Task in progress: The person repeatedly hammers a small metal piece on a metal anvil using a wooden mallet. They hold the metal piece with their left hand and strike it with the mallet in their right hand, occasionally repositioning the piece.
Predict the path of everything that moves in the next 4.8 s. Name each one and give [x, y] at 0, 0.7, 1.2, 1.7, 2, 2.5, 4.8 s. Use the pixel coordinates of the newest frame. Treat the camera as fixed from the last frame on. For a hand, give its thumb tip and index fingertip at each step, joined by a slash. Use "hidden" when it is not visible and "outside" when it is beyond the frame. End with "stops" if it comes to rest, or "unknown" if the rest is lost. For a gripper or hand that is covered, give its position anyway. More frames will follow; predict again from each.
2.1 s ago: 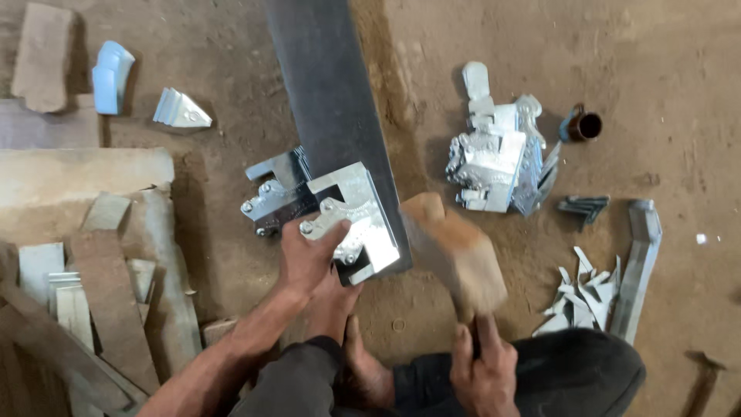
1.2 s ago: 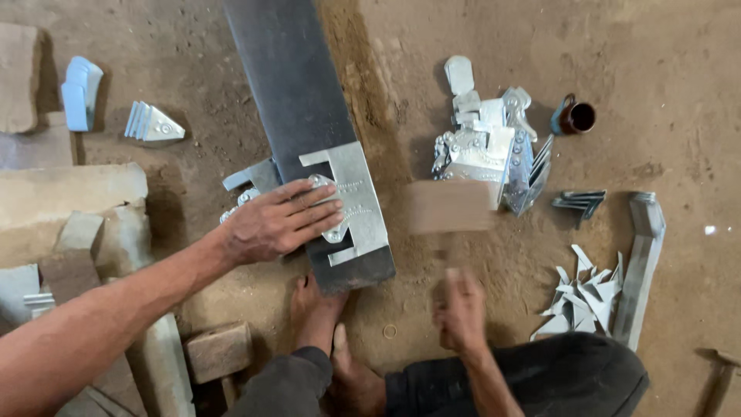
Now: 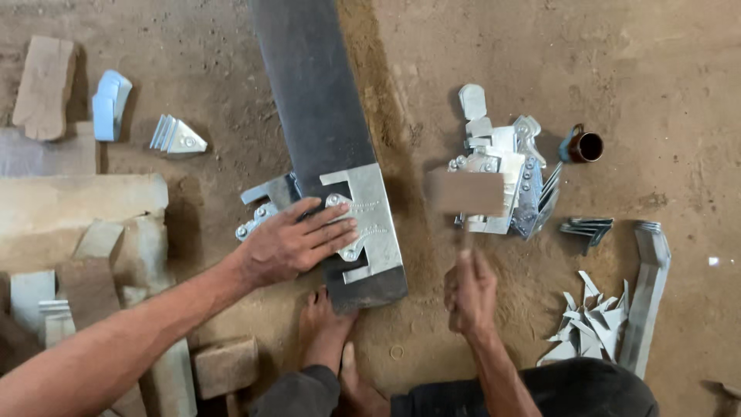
wooden mallet: [465, 195] [453, 230] [492, 182] [483, 253] [420, 205] [436, 219] hidden
embossed metal plate: [361, 222] [364, 228] [350, 224] [351, 223] [351, 225] [351, 224] [475, 177]
embossed metal plate: [267, 203] [267, 203] [267, 203] [267, 203] [267, 203] [267, 203] [327, 211]
left hand: [330, 249]/[354, 233] [336, 231]/[329, 241] [333, 223]/[317, 239] [333, 223]/[316, 240] [333, 221]/[319, 236] [334, 221]/[316, 239] [286, 219]/[285, 208]
right hand: [456, 256]/[446, 249] [461, 299]/[473, 263] [453, 271]/[467, 230] [453, 327]/[469, 288] [442, 289]/[460, 247] [446, 289]/[457, 249] unknown

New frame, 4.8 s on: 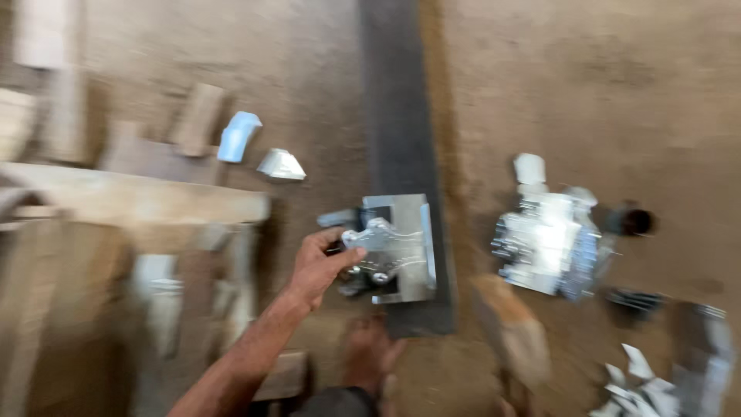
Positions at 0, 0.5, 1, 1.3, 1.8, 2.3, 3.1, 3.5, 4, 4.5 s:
wooden mallet: hidden [511, 303] [507, 263] [506, 266] [498, 290] [501, 310] [484, 250] [453, 275] [454, 302] [530, 284]
embossed metal plate: [394, 248] [413, 257] [410, 271] [406, 276] [407, 275] [405, 275] [405, 276] [402, 276] [400, 275] [420, 265]
left hand: [357, 249]/[356, 240] [408, 254]/[410, 257] [403, 266]/[394, 261] [397, 275]/[381, 264] [397, 273]/[390, 271] [395, 275]/[389, 270] [395, 276]/[388, 272] [392, 276]/[376, 271] [391, 274]/[387, 275] [389, 281]/[415, 270]

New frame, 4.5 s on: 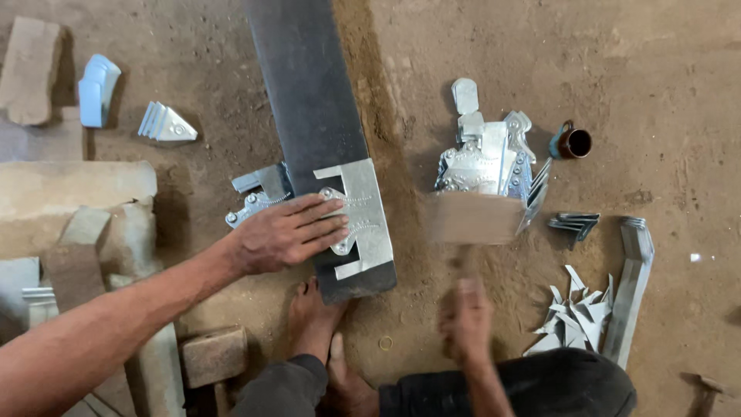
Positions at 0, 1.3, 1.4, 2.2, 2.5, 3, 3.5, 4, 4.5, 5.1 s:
wooden mallet: [472, 220] [423, 183] [429, 176] [405, 154] [423, 182] [421, 228] [400, 156] [402, 216] [450, 298] [447, 294]
embossed metal plate: [353, 219] [355, 218] [356, 218] [345, 211] [345, 211] [343, 211] [344, 212] [342, 211] [345, 218] [481, 175]
embossed metal plate: [259, 195] [259, 195] [259, 195] [259, 195] [259, 195] [259, 195] [259, 195] [259, 195] [259, 195] [267, 212]
left hand: [320, 243]/[347, 226] [319, 243]/[344, 229] [320, 242]/[345, 230] [322, 213]/[310, 222] [324, 212]/[315, 219] [323, 213]/[307, 221] [324, 214]/[308, 225] [322, 214]/[306, 229] [334, 218]/[337, 213] [265, 229]/[234, 212]
right hand: [475, 279]/[460, 271] [449, 235]/[449, 217] [432, 233]/[433, 214] [425, 250]/[436, 213] [437, 276]/[449, 239] [432, 311]/[445, 272] [421, 252]/[433, 214] [430, 302]/[437, 267] [458, 364]/[465, 334] [456, 365]/[470, 341]

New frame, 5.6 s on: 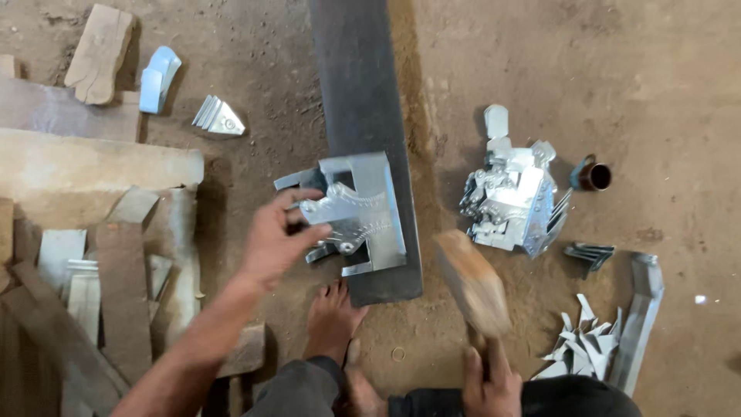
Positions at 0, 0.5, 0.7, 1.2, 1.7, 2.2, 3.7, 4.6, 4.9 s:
wooden mallet: [474, 285] [473, 261] [463, 245] [456, 204] [454, 238] [443, 256] [434, 277] [464, 243] [479, 242]
embossed metal plate: [357, 213] [368, 217] [371, 225] [370, 236] [367, 239] [364, 240] [362, 243] [384, 230] [385, 228]
left hand: [322, 228]/[317, 197] [365, 221]/[365, 217] [366, 227]/[367, 224] [365, 240]/[368, 234] [357, 242]/[344, 233] [355, 247]/[357, 241] [353, 247]/[356, 241] [346, 249]/[376, 238] [348, 247]/[377, 235]
right hand: [472, 341]/[485, 317] [460, 326]/[470, 300] [455, 325]/[470, 295] [452, 296]/[465, 263] [459, 332]/[468, 300] [456, 349]/[463, 324] [450, 337]/[461, 310] [468, 303]/[460, 294] [471, 301]/[466, 296]

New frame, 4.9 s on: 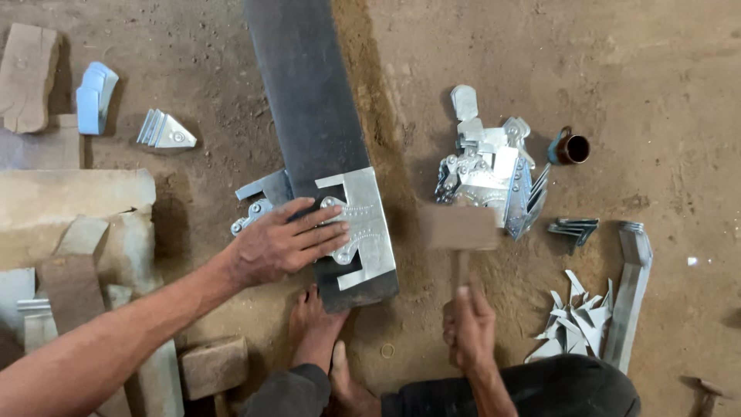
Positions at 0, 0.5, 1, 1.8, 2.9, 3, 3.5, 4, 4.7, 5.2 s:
wooden mallet: [459, 228] [442, 206] [438, 180] [406, 167] [433, 184] [404, 185] [410, 266] [445, 306] [450, 298] [445, 249]
embossed metal plate: [355, 227] [355, 226] [356, 227] [343, 224] [342, 224] [342, 225] [336, 224] [477, 185] stops
embossed metal plate: [262, 199] [262, 199] [262, 199] [262, 199] [262, 199] [262, 199] [262, 199] [262, 199] [251, 228] [332, 211]
left hand: [319, 251]/[347, 236] [321, 251]/[345, 238] [317, 248]/[342, 236] [325, 226]/[312, 237] [324, 227]/[311, 241] [325, 227]/[313, 240] [325, 227]/[310, 239] [385, 205]/[370, 174] [219, 236]/[205, 225] [321, 214]/[313, 206]
right hand: [455, 289]/[450, 285] [445, 268]/[453, 244] [442, 243]/[450, 217] [427, 264]/[439, 227] [426, 275]/[442, 234] [423, 271]/[440, 229] [426, 329]/[432, 290] [450, 379]/[464, 348] [459, 371]/[471, 346] [443, 322]/[450, 305]

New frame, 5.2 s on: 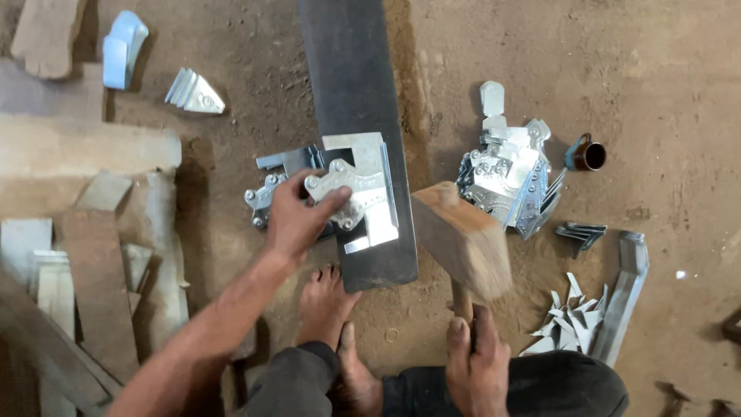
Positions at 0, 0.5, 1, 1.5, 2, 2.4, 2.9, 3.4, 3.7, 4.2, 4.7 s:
wooden mallet: [461, 241] [464, 223] [443, 186] [429, 210] [422, 256] [462, 231] [443, 193] [456, 245] [516, 220] [450, 234] [549, 251]
embossed metal plate: [359, 192] [366, 208] [368, 223] [365, 225] [359, 223] [359, 227] [358, 226] [359, 226] [384, 211] [376, 214] [378, 212]
left hand: [346, 195]/[338, 186] [359, 208]/[362, 207] [363, 222]/[363, 217] [360, 225]/[363, 219] [359, 226]/[359, 223] [353, 224]/[347, 215] [350, 227]/[341, 219] [353, 226]/[356, 214] [363, 221]/[396, 213] [352, 237]/[378, 221] [352, 240]/[379, 218]
right hand: [454, 311]/[460, 296] [454, 309]/[461, 284] [447, 286]/[455, 256] [444, 306]/[453, 274] [447, 340]/[453, 317] [451, 307]/[462, 278] [447, 292]/[457, 255] [465, 332]/[465, 313] [507, 290]/[500, 271] [476, 293]/[472, 282] [491, 297]/[488, 296]

